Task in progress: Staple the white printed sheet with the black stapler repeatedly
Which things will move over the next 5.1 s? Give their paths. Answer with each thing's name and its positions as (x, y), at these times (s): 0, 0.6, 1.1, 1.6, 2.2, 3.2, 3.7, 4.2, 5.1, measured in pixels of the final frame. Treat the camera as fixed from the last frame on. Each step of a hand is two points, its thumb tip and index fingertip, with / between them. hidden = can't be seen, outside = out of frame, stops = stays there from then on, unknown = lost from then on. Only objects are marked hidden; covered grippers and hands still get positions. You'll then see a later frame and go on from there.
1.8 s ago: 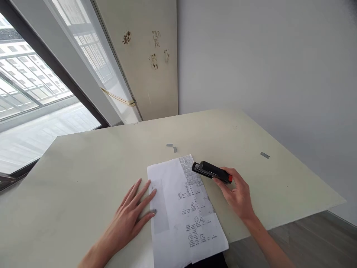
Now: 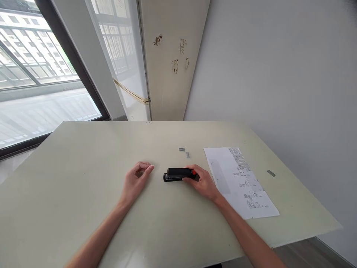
black stapler with orange button: (181, 175) (180, 175) (180, 175) (181, 175) (164, 190) (181, 176) (175, 173) (174, 172) (162, 162)
left hand: (153, 166)/(152, 171) (149, 162)/(152, 168) (142, 159)/(146, 165) (141, 158)/(146, 164) (139, 165)/(146, 162) (156, 179)/(158, 163) (157, 181)/(159, 164) (160, 183)/(162, 166) (143, 163)/(152, 172)
right hand: (183, 178)/(183, 171) (194, 167)/(187, 165) (194, 167)/(188, 164) (187, 174)/(185, 168) (166, 183)/(165, 190) (181, 179)/(184, 172) (175, 176)/(178, 169) (174, 176)/(176, 169) (162, 170)/(161, 160)

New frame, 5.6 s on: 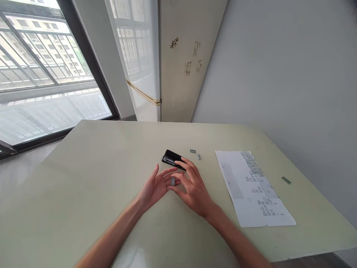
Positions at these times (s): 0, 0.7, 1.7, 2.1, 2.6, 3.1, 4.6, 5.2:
black stapler with orange button: (174, 160) (174, 160) (174, 160) (174, 160) (174, 160) (174, 160) (174, 160) (187, 148)
white printed sheet: (251, 186) (251, 186) (242, 194) (207, 214) (184, 210) (184, 204) (198, 198) (198, 198)
silver staple strip: (173, 181) (285, 179) (288, 180) stops
left hand: (159, 163)/(178, 170) (165, 157)/(181, 161) (169, 160)/(175, 164) (182, 174)/(182, 172) (170, 178)/(174, 171) (161, 164)/(159, 161) (165, 157)/(160, 150) (187, 150)/(183, 145)
right hand: (174, 185)/(172, 177) (283, 182)/(280, 176) (258, 209)/(254, 191) (235, 233)/(230, 209) (212, 231)/(206, 209) (216, 220)/(209, 202) (217, 218)/(209, 203) (220, 216)/(212, 203)

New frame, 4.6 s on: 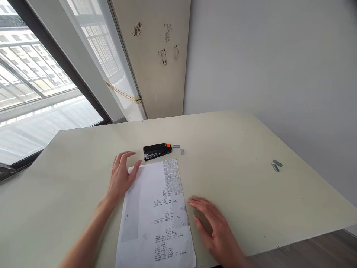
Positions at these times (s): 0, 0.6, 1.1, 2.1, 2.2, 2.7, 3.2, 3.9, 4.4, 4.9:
black stapler with orange button: (157, 151) (162, 148) (215, 186) stops
silver staple strip: (176, 147) (176, 147) (176, 147) (176, 147) (176, 147) (176, 147) (176, 147) (175, 155) (187, 183) (188, 185)
left hand: (140, 161)/(136, 154) (160, 151)/(157, 146) (212, 189)/(211, 182) (189, 195)/(192, 180) (192, 195)/(195, 180) (193, 188)/(194, 185) (177, 155)/(179, 152) (174, 156)/(175, 154) (187, 184)/(188, 182) (189, 186)/(190, 184)
right hand: (198, 218)/(188, 204) (199, 217)/(190, 204) (241, 182)/(235, 177) (234, 183)/(225, 178) (234, 183)/(225, 179) (216, 193)/(220, 178) (218, 191)/(220, 178) stops

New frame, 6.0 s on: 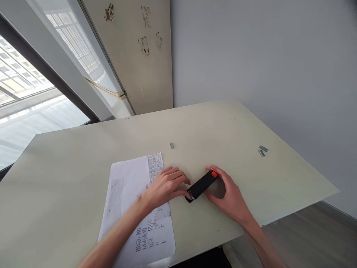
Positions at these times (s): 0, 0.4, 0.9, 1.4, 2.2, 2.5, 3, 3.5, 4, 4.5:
black stapler with orange button: (201, 185) (203, 186) (198, 193) (191, 189) (191, 190) (189, 190) (190, 189) (191, 188) (195, 187) (193, 190)
white printed sheet: (138, 206) (138, 206) (138, 211) (151, 216) (157, 216) (160, 215) (164, 215) stops
left hand: (193, 197)/(189, 187) (195, 196)/(190, 189) (148, 160)/(143, 161) (161, 161)/(156, 166) (174, 227)/(182, 205) (181, 224)/(186, 201) (185, 224)/(189, 199) stops
right hand: (206, 188)/(208, 168) (206, 189)/(208, 167) (195, 204)/(187, 190) (180, 197)/(176, 184) (179, 166)/(175, 165) (171, 173)/(172, 169) (172, 174)/(173, 165) (171, 174)/(173, 166) (171, 177)/(171, 166) (171, 177)/(169, 165)

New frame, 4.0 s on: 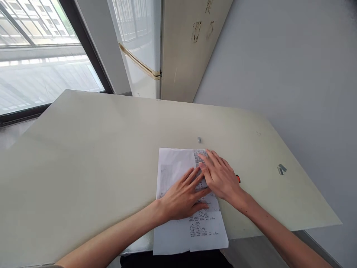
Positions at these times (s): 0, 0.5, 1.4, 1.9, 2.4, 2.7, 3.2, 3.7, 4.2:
black stapler with orange button: (222, 179) (222, 182) (228, 181) (230, 182) (229, 185) (228, 184) (228, 183) stops
white printed sheet: (187, 196) (187, 198) (188, 198) (185, 194) (183, 203) (180, 205) (173, 209) (169, 212) (165, 208)
left hand: (210, 208)/(215, 188) (208, 209)/(213, 190) (203, 203)/(209, 184) (161, 181)/(158, 163) (157, 186)/(152, 168) (153, 186)/(153, 170) (144, 184)/(153, 169) (141, 187)/(152, 175) (142, 182)/(148, 171)
right hand: (201, 164)/(198, 155) (202, 164)/(198, 153) (231, 185)/(229, 176) (232, 187)/(231, 177) (232, 191)/(232, 179) (230, 189)/(230, 178) (228, 187)/(228, 178) stops

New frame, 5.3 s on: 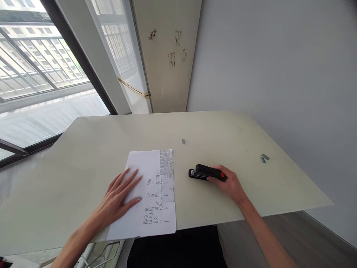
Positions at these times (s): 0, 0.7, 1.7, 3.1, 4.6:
black stapler with orange button: (208, 174) (235, 182) (174, 166) (172, 167) (172, 163)
white printed sheet: (145, 191) (223, 163) (226, 166) stops
left hand: (139, 197)/(143, 176) (220, 167)/(221, 155) (151, 154)/(156, 155) (142, 149)/(146, 150) (147, 159)/(150, 150)
right hand: (208, 177)/(208, 173) (235, 186)/(234, 182) (174, 168)/(175, 163) (179, 167)/(177, 163) (172, 167)/(179, 161)

